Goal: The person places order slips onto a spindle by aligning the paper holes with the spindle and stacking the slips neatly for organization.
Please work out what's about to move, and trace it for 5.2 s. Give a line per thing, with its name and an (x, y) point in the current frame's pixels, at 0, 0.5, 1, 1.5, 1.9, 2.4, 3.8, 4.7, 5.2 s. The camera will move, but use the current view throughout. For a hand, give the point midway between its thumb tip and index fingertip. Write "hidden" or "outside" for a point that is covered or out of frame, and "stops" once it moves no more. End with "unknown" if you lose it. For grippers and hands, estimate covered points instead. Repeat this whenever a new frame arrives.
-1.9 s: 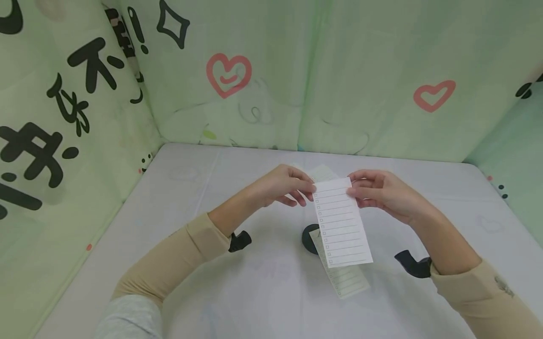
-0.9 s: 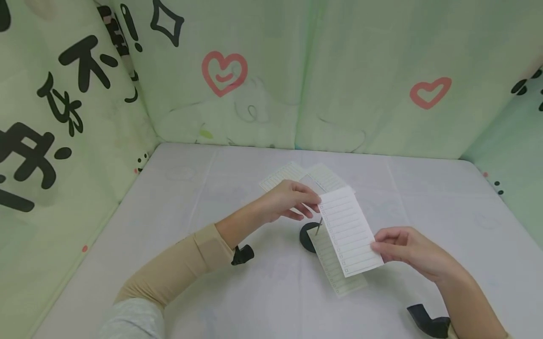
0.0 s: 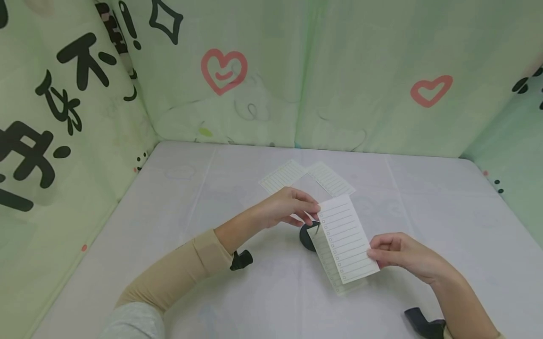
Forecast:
white lined order slip: (347, 238) (343, 235) (340, 245) (339, 252) stops
left hand: (326, 210) (325, 210) (319, 223) (318, 229) stops
right hand: (374, 254) (371, 252) (369, 257) (365, 267) (364, 269) (362, 271) (346, 173) (326, 166) (327, 167)

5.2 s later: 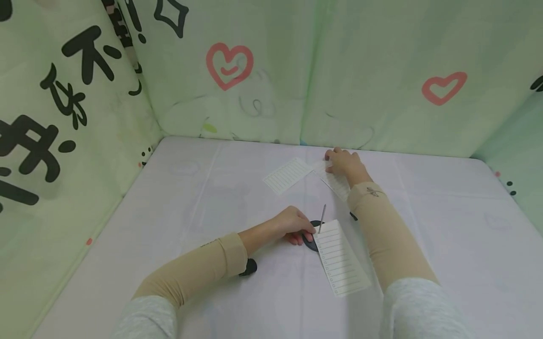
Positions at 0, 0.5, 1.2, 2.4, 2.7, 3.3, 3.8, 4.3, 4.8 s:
white lined order slip: (335, 182) (337, 182) (342, 180) (359, 175) (354, 190) (344, 216) (344, 218) (348, 218) (352, 224)
left hand: (320, 232) (320, 232) (320, 232) (318, 227) (314, 199) (325, 178) (321, 189) (323, 191) (327, 195)
right hand: (333, 165) (338, 163) (356, 164) (374, 163) (366, 173) (350, 191) (349, 194) (369, 210) (381, 236)

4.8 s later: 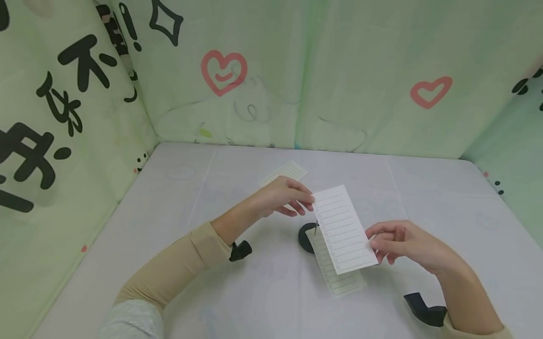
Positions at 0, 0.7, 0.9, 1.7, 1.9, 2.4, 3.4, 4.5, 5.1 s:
white lined order slip: (344, 229) (346, 234) (345, 234) (343, 233) (344, 233) (344, 234) (342, 241) (337, 257) (336, 258)
left hand: (321, 200) (322, 205) (322, 205) (320, 205) (321, 205) (323, 207) (320, 216) (315, 232) (314, 233)
right hand: (373, 241) (375, 249) (373, 249) (371, 247) (371, 247) (369, 248) (368, 252) (363, 270) (359, 269)

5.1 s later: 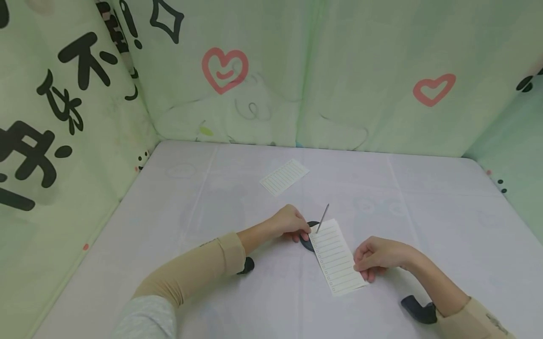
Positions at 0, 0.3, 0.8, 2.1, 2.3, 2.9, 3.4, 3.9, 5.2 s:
white lined order slip: (284, 176) (284, 176) (284, 176) (284, 176) (284, 176) (284, 176) (284, 176) (297, 175) (292, 166)
left hand: (315, 232) (315, 231) (303, 199) (301, 164) (303, 164) (305, 165) (302, 162) (302, 160) (293, 142)

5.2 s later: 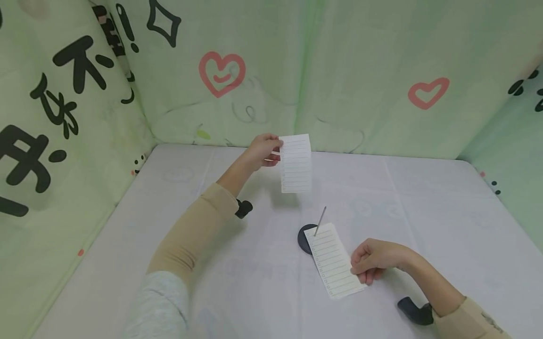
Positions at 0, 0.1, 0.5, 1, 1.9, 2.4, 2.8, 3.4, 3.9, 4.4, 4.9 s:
white lined order slip: (295, 164) (299, 161) (323, 158) (344, 172) (355, 208) (357, 233) (355, 238) (353, 239) (352, 238) (345, 247) hidden
left hand: (290, 144) (292, 142) (310, 139) (326, 147) (333, 179) (333, 202) (331, 208) (331, 209) (331, 209) (322, 220) unknown

